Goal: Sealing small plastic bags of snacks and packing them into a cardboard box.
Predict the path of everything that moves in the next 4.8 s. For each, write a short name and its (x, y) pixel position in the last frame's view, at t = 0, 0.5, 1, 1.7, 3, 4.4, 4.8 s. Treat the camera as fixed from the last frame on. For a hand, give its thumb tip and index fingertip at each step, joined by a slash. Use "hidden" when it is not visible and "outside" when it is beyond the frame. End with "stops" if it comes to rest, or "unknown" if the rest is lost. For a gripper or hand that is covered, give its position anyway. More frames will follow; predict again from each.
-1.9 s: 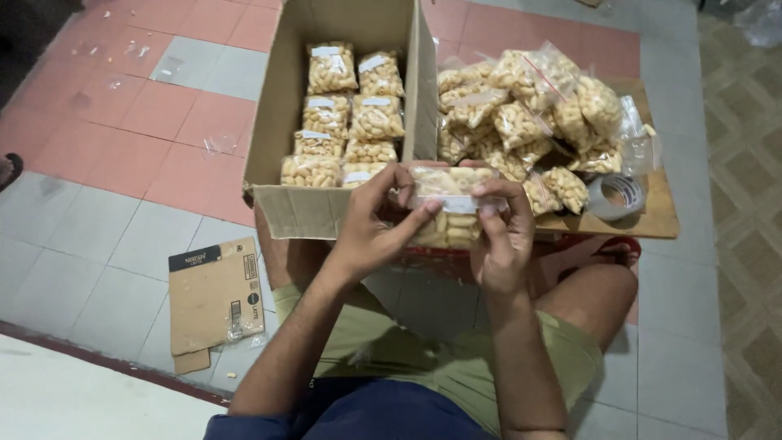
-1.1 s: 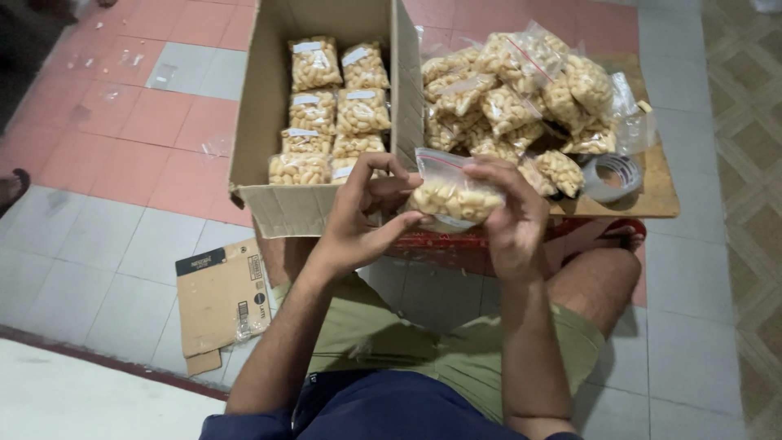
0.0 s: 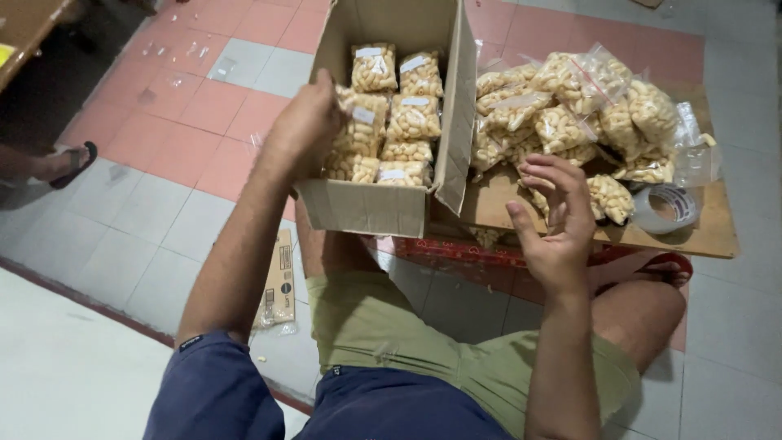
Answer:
labeled clear bag of puffed snacks: (610, 198) (610, 198) (610, 198) (610, 198) (615, 176) (498, 223) (515, 225)
left hand: (353, 113)/(338, 98) (368, 117)/(367, 124) (418, 144)/(407, 131) (422, 215)/(418, 193) (482, 209)/(480, 171) (496, 198)/(498, 165) (486, 196)/(481, 167)
right hand: (510, 197)/(529, 168) (526, 196)/(543, 168) (555, 189)/(566, 168) (502, 200)/(504, 179) (652, 191)/(668, 154) (517, 208)/(527, 192) (555, 194)/(552, 194)

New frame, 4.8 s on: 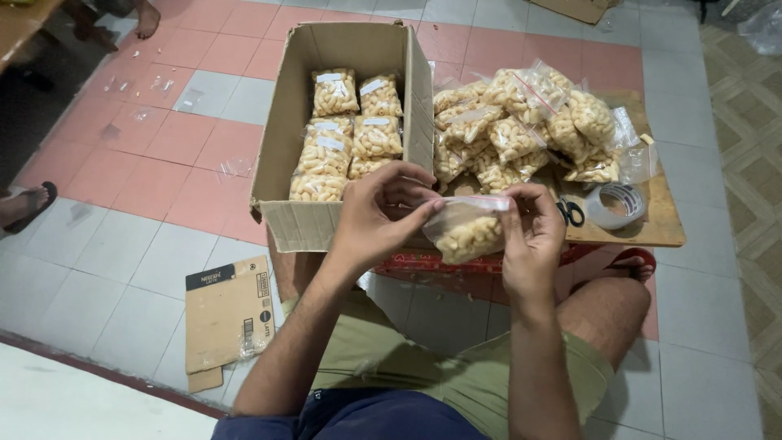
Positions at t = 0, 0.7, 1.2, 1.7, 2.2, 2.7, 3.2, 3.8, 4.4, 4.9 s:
labeled clear bag of puffed snacks: (469, 230) (456, 233) (470, 228) (464, 238) (456, 224) (465, 220) (469, 219) (462, 190) (353, 98) (338, 107)
left hand: (440, 205)/(433, 179) (432, 212)/(433, 199) (460, 247)/(460, 202) (416, 230)/(446, 239) (419, 234)/(439, 241) (448, 240)/(430, 238) (450, 241)/(431, 238) (453, 254)/(446, 195) (319, 121)/(315, 95) (318, 120)/(319, 84)
right hand: (504, 198)/(502, 199) (484, 216)/(487, 207) (484, 209)/(483, 206) (518, 253)/(483, 241) (470, 241)/(475, 231) (482, 242)/(501, 188) (487, 241)/(505, 201) (441, 240)/(473, 206) (445, 240)/(451, 228) (459, 232)/(458, 227)

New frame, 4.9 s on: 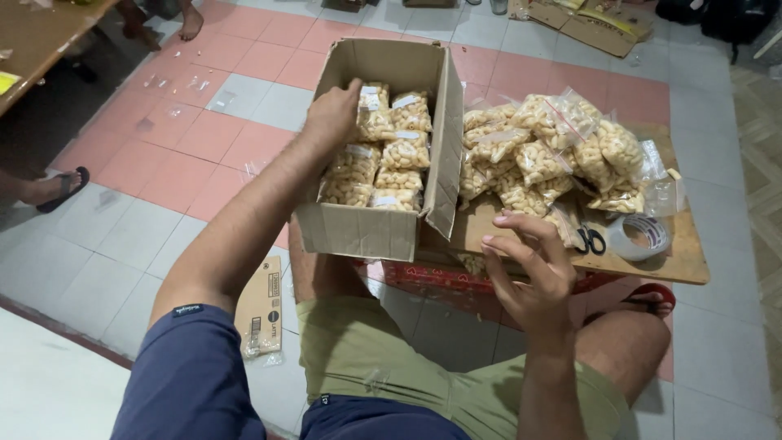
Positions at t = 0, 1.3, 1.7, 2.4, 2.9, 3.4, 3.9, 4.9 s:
labeled clear bag of puffed snacks: (371, 116) (369, 127) (371, 126) (363, 132) stops
labeled clear bag of puffed snacks: (520, 198) (520, 198) (520, 198) (520, 198) (520, 198) (529, 203) (540, 205) (527, 195)
left hand: (350, 128)/(355, 93) (373, 135)/(376, 119) (370, 127)/(377, 119) (473, 225)/(464, 196) (468, 221)/(444, 195) (465, 220)/(441, 195) (462, 219)/(438, 193) (507, 214)/(505, 172)
right hand: (486, 244)/(487, 238) (518, 229)/(521, 228) (520, 224)/(522, 221) (542, 211)/(542, 202) (522, 237)/(541, 204) (526, 234)/(538, 208) (549, 221)/(551, 201) (537, 222)/(539, 185)

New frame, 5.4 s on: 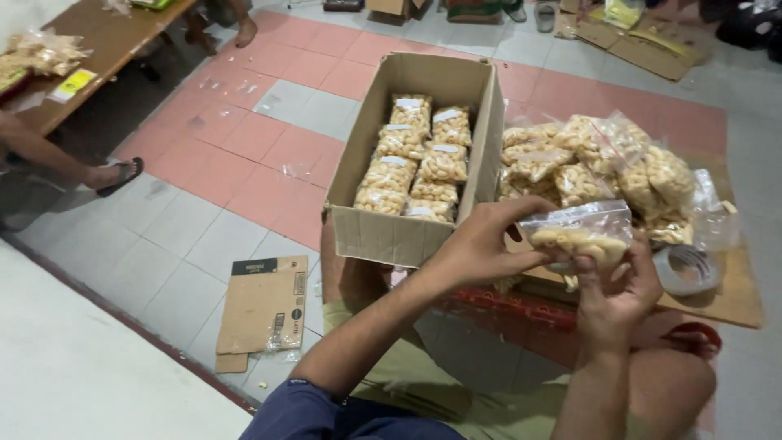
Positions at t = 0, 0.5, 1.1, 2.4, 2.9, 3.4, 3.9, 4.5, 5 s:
labeled clear bag of puffed snacks: (578, 237) (586, 248) (577, 248) (553, 264) (585, 262) (474, 127) (455, 117) stops
left hand: (552, 257)/(557, 210) (563, 253)/(564, 231) (552, 232)/(548, 229) (516, 231)/(503, 199) (556, 281)/(584, 230) (445, 156)/(434, 96) (456, 106)/(440, 98) (508, 193)/(509, 158) (497, 238)/(482, 223)
right hand: (584, 256)/(604, 238) (595, 246)/(594, 252) (557, 251)/(568, 247) (519, 272)/(553, 254) (546, 267)/(628, 244) (556, 247)/(617, 217) (564, 246)/(595, 218) (575, 244)/(592, 224) (581, 241)/(588, 223)

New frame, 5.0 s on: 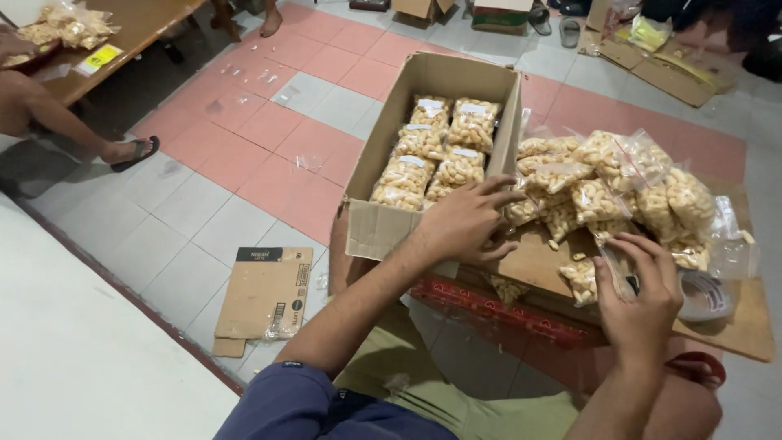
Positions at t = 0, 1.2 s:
right hand: (601, 258)/(610, 240) (584, 277)/(624, 250)

